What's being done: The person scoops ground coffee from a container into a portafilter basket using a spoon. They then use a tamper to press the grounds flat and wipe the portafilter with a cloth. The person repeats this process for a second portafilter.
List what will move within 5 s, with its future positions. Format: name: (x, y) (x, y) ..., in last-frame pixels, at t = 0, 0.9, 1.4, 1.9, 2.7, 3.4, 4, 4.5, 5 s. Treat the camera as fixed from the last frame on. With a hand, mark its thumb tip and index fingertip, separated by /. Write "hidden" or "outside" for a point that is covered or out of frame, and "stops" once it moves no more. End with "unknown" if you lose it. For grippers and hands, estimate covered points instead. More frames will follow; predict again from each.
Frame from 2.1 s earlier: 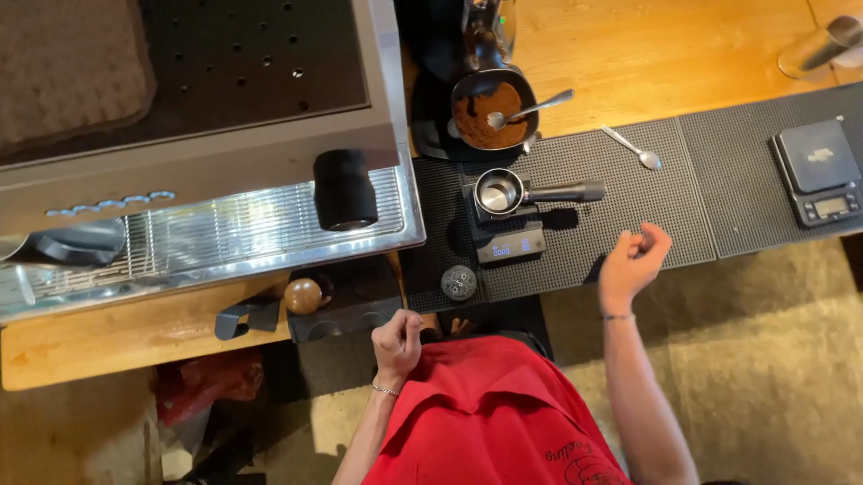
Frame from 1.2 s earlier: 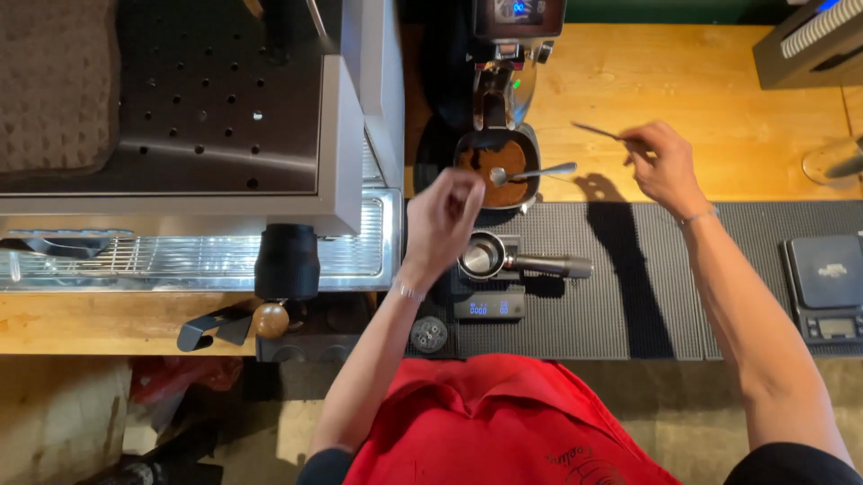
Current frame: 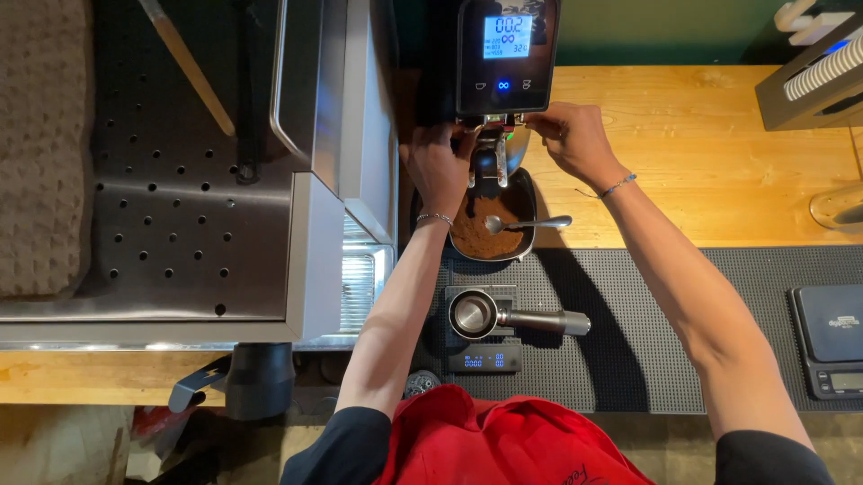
metal scooping spoon: (527, 224) (526, 225) (511, 214) (476, 237) (533, 223) (545, 226) (504, 308) (530, 209) (524, 190)
left hand: (478, 128)/(460, 137) (496, 414)/(499, 390) (442, 313)/(454, 305) (454, 250)/(438, 220) (457, 244)/(447, 221) (438, 288)/(441, 272) (397, 338)/(415, 329) (441, 255)/(441, 242) (453, 246)/(445, 221)
right hand: (536, 122)/(527, 124) (534, 229)/(547, 229) (516, 222)/(516, 208) (500, 251)/(489, 254) (540, 220)/(535, 218) (556, 217)/(551, 220) (518, 313)/(508, 306) (557, 213)/(551, 208) (553, 193)/(547, 187)

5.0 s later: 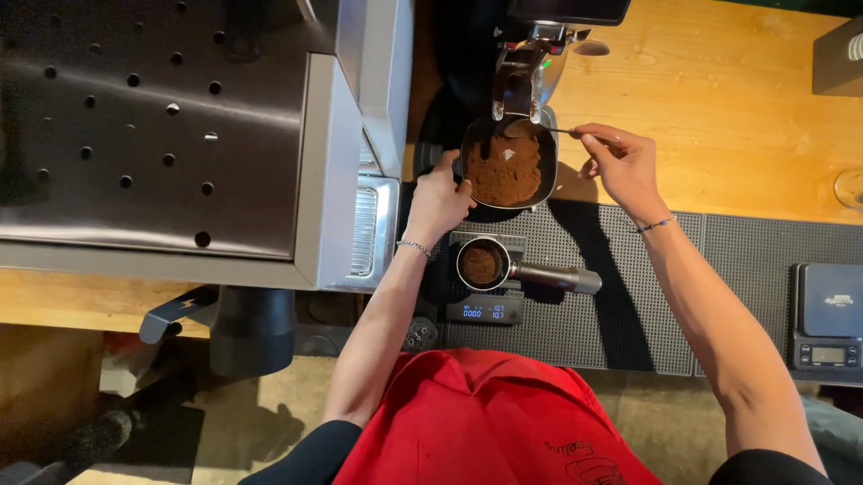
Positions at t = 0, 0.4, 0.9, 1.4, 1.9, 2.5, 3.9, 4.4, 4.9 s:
metal scooping spoon: (550, 129) (550, 175) (567, 174) (522, 264) (528, 282) (522, 285) (541, 260) (537, 192) (533, 206)
left hand: (465, 186)/(458, 156) (467, 183)/(460, 152) (468, 191)/(457, 155) (438, 252)/(439, 225) (434, 262)/(431, 237) (436, 263)/(433, 238) (436, 263)/(433, 238) (432, 267)/(432, 243) (411, 294)/(414, 271)
right hand: (584, 135)/(579, 128) (557, 172)/(554, 170) (592, 164)/(589, 159) (560, 239)/(555, 228) (565, 252)/(558, 244) (565, 259)/(557, 256) (584, 224)/(579, 222) (569, 167)/(562, 160) (538, 298)/(550, 271)

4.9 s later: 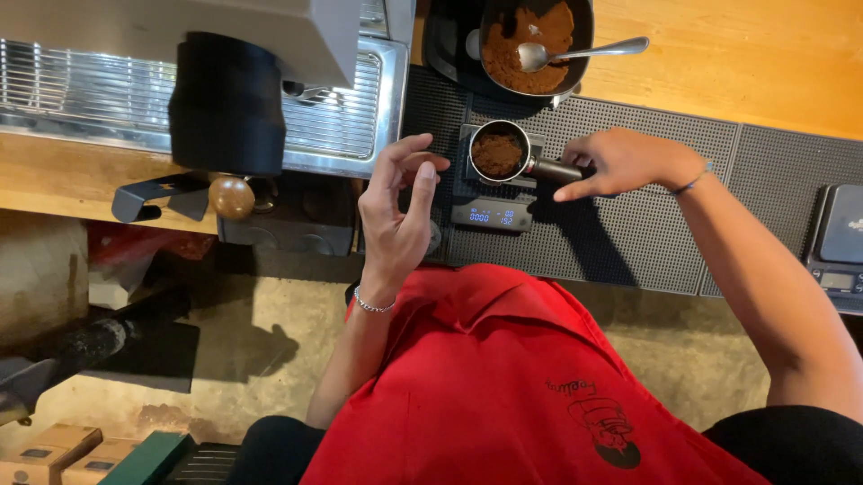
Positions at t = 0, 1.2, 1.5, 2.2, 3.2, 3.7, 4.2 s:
black-handled portafilter: (534, 163) (301, 280) (304, 277) (334, 275) (311, 276) stops
black dosing ring: (499, 151) (326, 252) (333, 249) (307, 255) (342, 205) stops
round black coffee distributor: (431, 237) (431, 237) (431, 237) (431, 237) (375, 244) (283, 261) (280, 261)
left hand: (424, 166)/(429, 139) (257, 327)/(271, 316) (300, 341)/(319, 310) (358, 314)/(356, 319) (338, 311)/(340, 319) stops
right hand: (556, 199)/(568, 174) (318, 293)/(321, 306) (319, 286)/(331, 297) (286, 283)/(296, 230) (362, 266)/(380, 222) (309, 282)/(272, 261) (279, 288)/(287, 245)

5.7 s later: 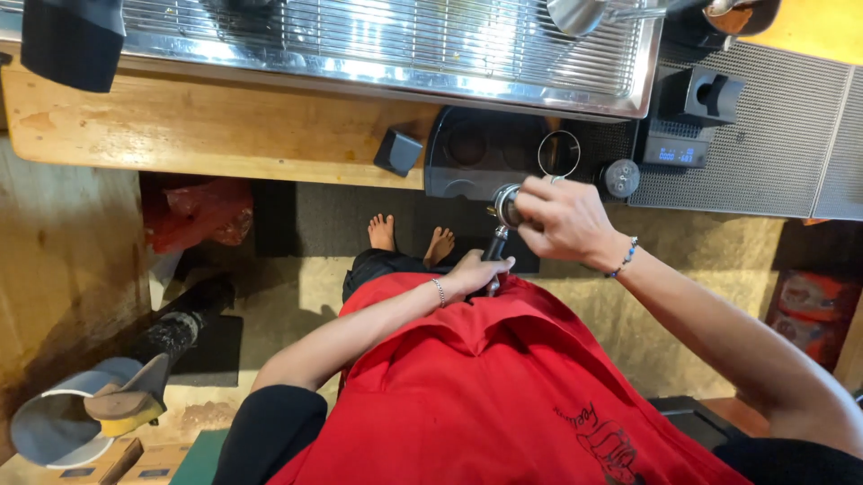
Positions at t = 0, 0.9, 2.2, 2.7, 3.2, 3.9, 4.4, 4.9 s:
black-handled portafilter: (502, 232) (500, 233) (518, 116) outside outside (476, 4) (469, 7) (469, 7)
wooden-handled tamper: (514, 206) (525, 186) (485, 128) stops
left hand: (511, 263)/(506, 275) (511, 267)/(504, 273) (589, 348)/(559, 328) unknown
right hand: (526, 221)/(533, 222) (518, 187)/(517, 156) (462, 173)/(478, 160) outside outside (236, 41)/outside outside outside

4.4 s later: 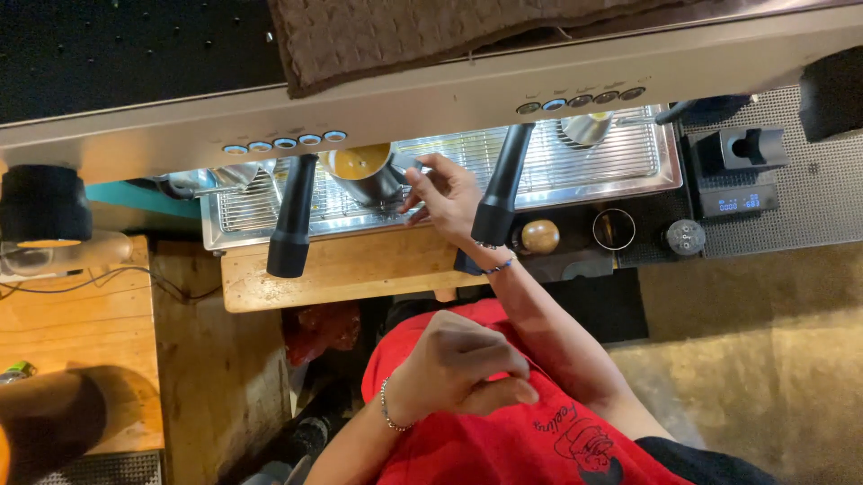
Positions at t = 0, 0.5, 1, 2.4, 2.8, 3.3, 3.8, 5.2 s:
black-handled portafilter: (294, 213) (294, 213) (294, 213) outside outside outside outside outside
steel pitcher: (367, 172) (514, 146) stops
left hand: (538, 391)/(522, 372) (566, 380)/(563, 358) (498, 395)/(518, 360) outside outside outside outside outside
right hand: (409, 172)/(409, 171) (573, 135)/(565, 132) (424, 266)/(414, 229) outside (272, 484)/(263, 476) (282, 473)/(272, 465) outside outside

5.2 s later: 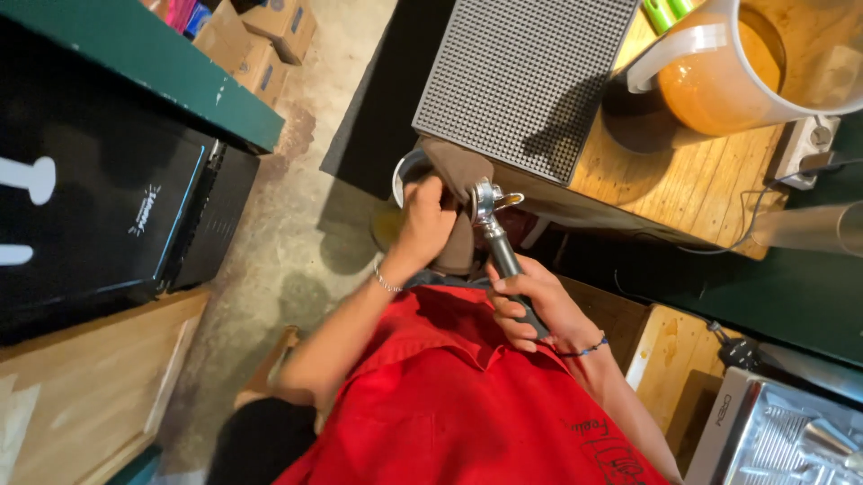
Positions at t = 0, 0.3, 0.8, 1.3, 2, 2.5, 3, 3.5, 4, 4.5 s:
black-handled portafilter: (491, 229) (530, 248) (601, 345) outside outside outside outside outside outside outside
brown and yellow cloth: (456, 195) (441, 258) (430, 210) (430, 210) (430, 210) (430, 210) (430, 210) (430, 210) (430, 210) hidden
left hand: (451, 204)/(444, 195) (441, 223)/(443, 193) (574, 296)/(601, 286) outside outside outside outside outside outside outside
right hand: (491, 287)/(489, 279) (533, 303)/(523, 296) (559, 388)/(564, 378) outside outside outside outside outside outside outside

